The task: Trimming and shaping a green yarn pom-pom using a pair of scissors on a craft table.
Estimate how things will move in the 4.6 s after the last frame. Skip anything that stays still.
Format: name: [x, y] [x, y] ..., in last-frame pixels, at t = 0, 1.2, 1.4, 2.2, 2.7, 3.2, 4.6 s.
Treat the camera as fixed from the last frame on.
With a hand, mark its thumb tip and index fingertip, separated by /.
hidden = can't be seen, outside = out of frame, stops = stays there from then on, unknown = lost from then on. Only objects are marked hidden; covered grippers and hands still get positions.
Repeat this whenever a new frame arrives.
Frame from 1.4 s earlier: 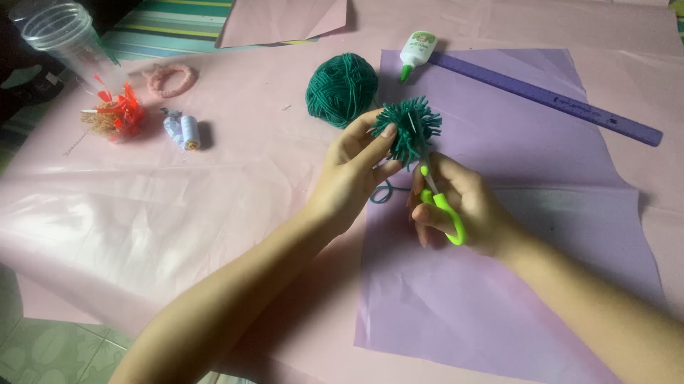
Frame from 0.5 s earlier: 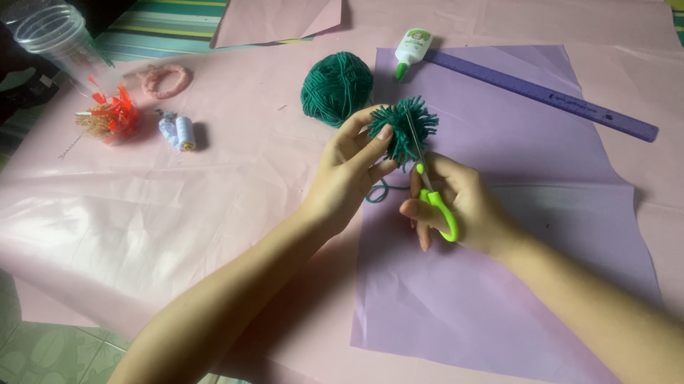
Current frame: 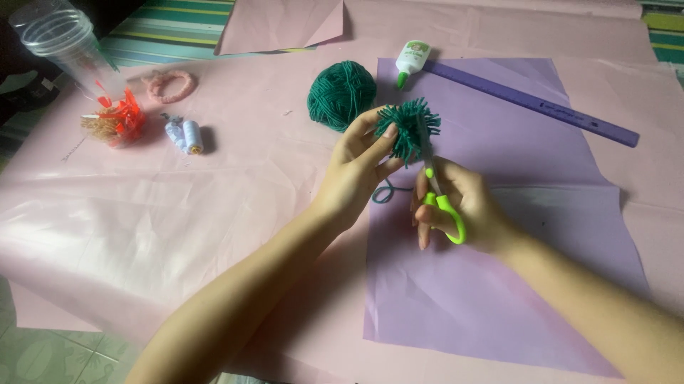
green yarn pom-pom: [408, 130] [405, 140] [397, 132] [372, 118] [375, 120] [376, 118] [391, 125]
scissors with lime green handles: [434, 187] [532, 119] [552, 104] [458, 139] [437, 147] [427, 156] [423, 168]
left hand: [388, 130]/[393, 114] [392, 135]/[391, 128] [384, 125]/[386, 123] [363, 105]/[360, 105] [363, 113]/[366, 102] [364, 111]/[373, 103] [376, 119]/[383, 112]

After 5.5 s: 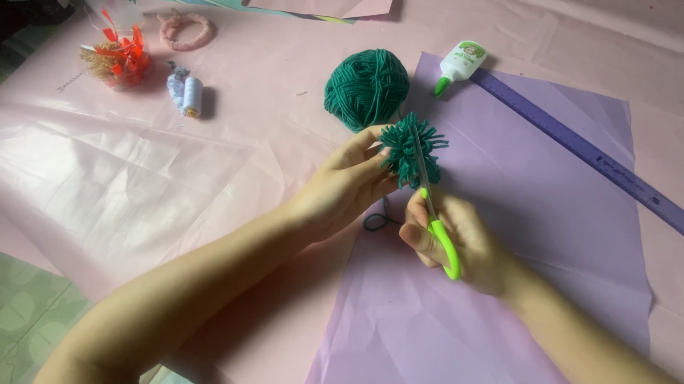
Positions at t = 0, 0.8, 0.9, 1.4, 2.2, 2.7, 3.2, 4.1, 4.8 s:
green yarn pom-pom: [411, 147] [411, 145] [412, 145] [413, 145] [412, 152] [423, 164] [427, 165] stops
scissors with lime green handles: [429, 205] [429, 201] [430, 200] [431, 201] [496, 170] [473, 172] [479, 168] [476, 170] [485, 164]
left hand: [391, 148]/[407, 132] [392, 151]/[407, 129] [392, 150]/[407, 129] [392, 148]/[406, 129] [397, 142]/[403, 129] [315, 87]/[328, 54] [200, 44]/[252, 15] [316, 36]/[340, 26] [417, 67]/[422, 65]
right hand: [404, 227]/[420, 228] [402, 217]/[424, 223] [401, 217]/[424, 223] [405, 218]/[425, 221] [443, 173]/[461, 162] [431, 181]/[447, 156] [439, 175]/[451, 153] [435, 180]/[451, 154] [442, 175]/[451, 165]

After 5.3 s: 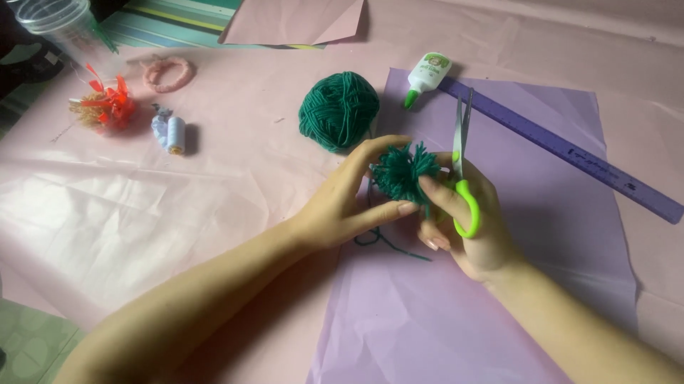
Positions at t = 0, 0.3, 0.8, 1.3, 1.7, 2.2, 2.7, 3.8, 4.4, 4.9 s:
green yarn pom-pom: [404, 173] [399, 178] [397, 172] [399, 176] [382, 148] [376, 151] [377, 153] [374, 149] [384, 160] [382, 156]
scissors with lime green handles: [457, 169] [451, 170] [462, 166] [452, 169] [476, 173] [415, 212] [409, 215] [420, 216] stops
left hand: [412, 208]/[404, 135] [404, 196]/[407, 147] [391, 187]/[395, 147] [395, 189]/[402, 149] [382, 165]/[363, 109] [365, 163]/[359, 113] [365, 168]/[370, 123] [369, 158]/[355, 124] [376, 161]/[367, 123] [377, 161]/[372, 124]
right hand: [423, 177]/[417, 164] [418, 183]/[412, 172] [416, 181]/[422, 155] [413, 188]/[422, 168] [456, 174]/[430, 175] [406, 229]/[409, 240] [401, 228]/[406, 240] [411, 240]/[416, 242] [397, 237]/[406, 242] [399, 240]/[406, 244]

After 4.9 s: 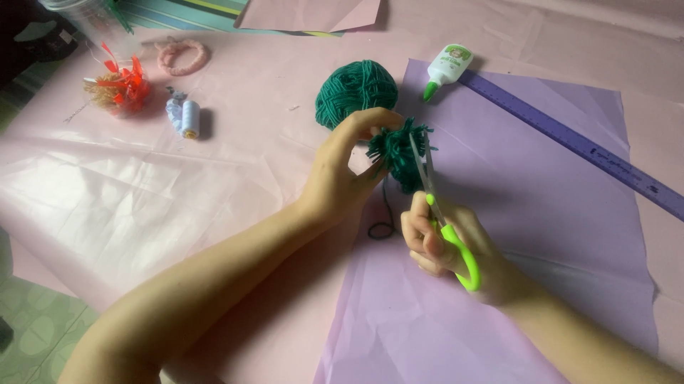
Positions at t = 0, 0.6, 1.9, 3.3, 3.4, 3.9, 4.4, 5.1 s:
green yarn pom-pom: [401, 147] [398, 146] [406, 149] [403, 153] [403, 152] [405, 155] [406, 156] [410, 159]
scissors with lime green handles: [435, 210] [432, 214] [432, 210] [420, 206] [419, 206] [424, 206] [428, 207] [495, 177]
left hand: [394, 153]/[393, 114] [388, 155]/[385, 128] [389, 163]/[389, 139] [389, 167]/[387, 143] [389, 168]/[388, 141] [392, 169]/[391, 142] [391, 169]/[389, 143] [395, 165]/[394, 129]
right hand: [417, 233]/[422, 238] [416, 238]/[422, 241] [410, 231]/[418, 237] [393, 221]/[410, 232] [393, 222]/[412, 233] [397, 225]/[416, 234] [400, 224]/[414, 230] [438, 177]/[459, 157]

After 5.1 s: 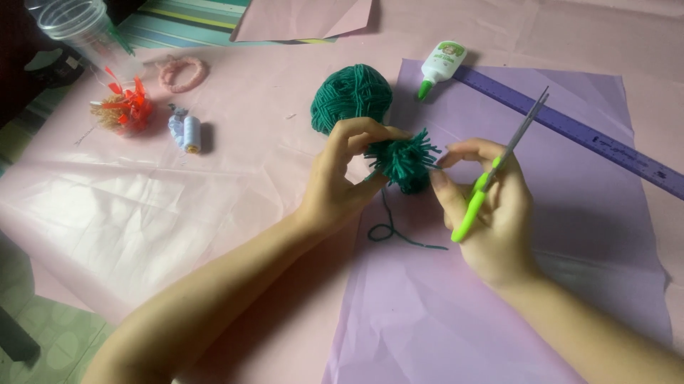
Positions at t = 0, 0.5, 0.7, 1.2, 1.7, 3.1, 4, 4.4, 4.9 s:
green yarn pom-pom: [405, 159] [413, 173] [418, 171] [422, 166] [427, 170] [418, 168] [423, 163] stops
scissors with lime green handles: [491, 172] [473, 177] [478, 171] [487, 169] [484, 168] [486, 168] [486, 170] [490, 166] [489, 165]
left hand: [391, 166]/[386, 131] [401, 182]/[406, 151] [403, 187]/[405, 150] [410, 181]/[394, 150] [410, 178]/[402, 181] [404, 172]/[393, 173] [421, 187]/[409, 177] [409, 174]/[397, 187] [404, 168]/[400, 182]
right hand: [434, 176]/[454, 154] [416, 197]/[440, 155] [428, 183]/[440, 160] [438, 180]/[447, 163] [441, 182]/[446, 154] [438, 180]/[443, 173] [436, 179]/[447, 172] [439, 173]/[457, 175] [439, 169]/[449, 172]

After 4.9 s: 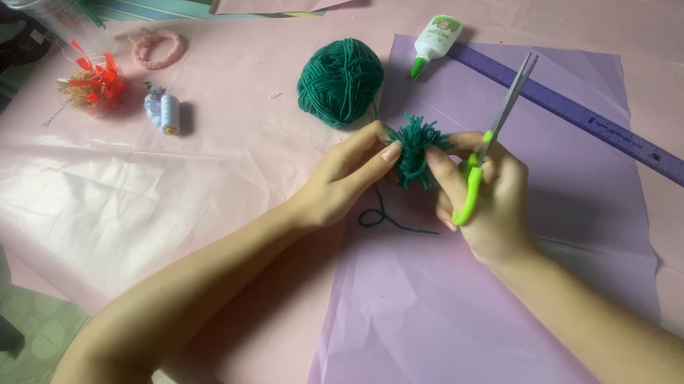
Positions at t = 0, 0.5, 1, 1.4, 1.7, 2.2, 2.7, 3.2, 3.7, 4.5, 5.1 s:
green yarn pom-pom: [416, 148] [415, 146] [417, 143] [408, 153] [386, 120] [388, 122] [397, 131] [389, 132] [392, 139] [395, 133] [394, 131]
scissors with lime green handles: [484, 147] [468, 157] [483, 147] [478, 150] [475, 165] [421, 200] [421, 200] [421, 192] [421, 195] [416, 191] [414, 188]
left hand: [395, 150]/[391, 165] [402, 158]/[394, 161] [387, 145]/[395, 154] [402, 175]/[406, 132] [381, 144]/[375, 125] [386, 148]/[377, 129] [397, 160]/[386, 113] [392, 153]/[378, 123] [395, 153]/[377, 129] [390, 155]/[375, 141] [389, 154]/[374, 143]
right hand: [432, 152]/[442, 154] [415, 169]/[428, 145] [431, 160]/[442, 149] [426, 162]/[432, 148] [452, 179]/[428, 176] [412, 220]/[417, 238] [402, 217]/[408, 247] [403, 207]/[409, 239] [405, 203]/[410, 236] [386, 212]/[410, 220] [387, 209]/[411, 218]

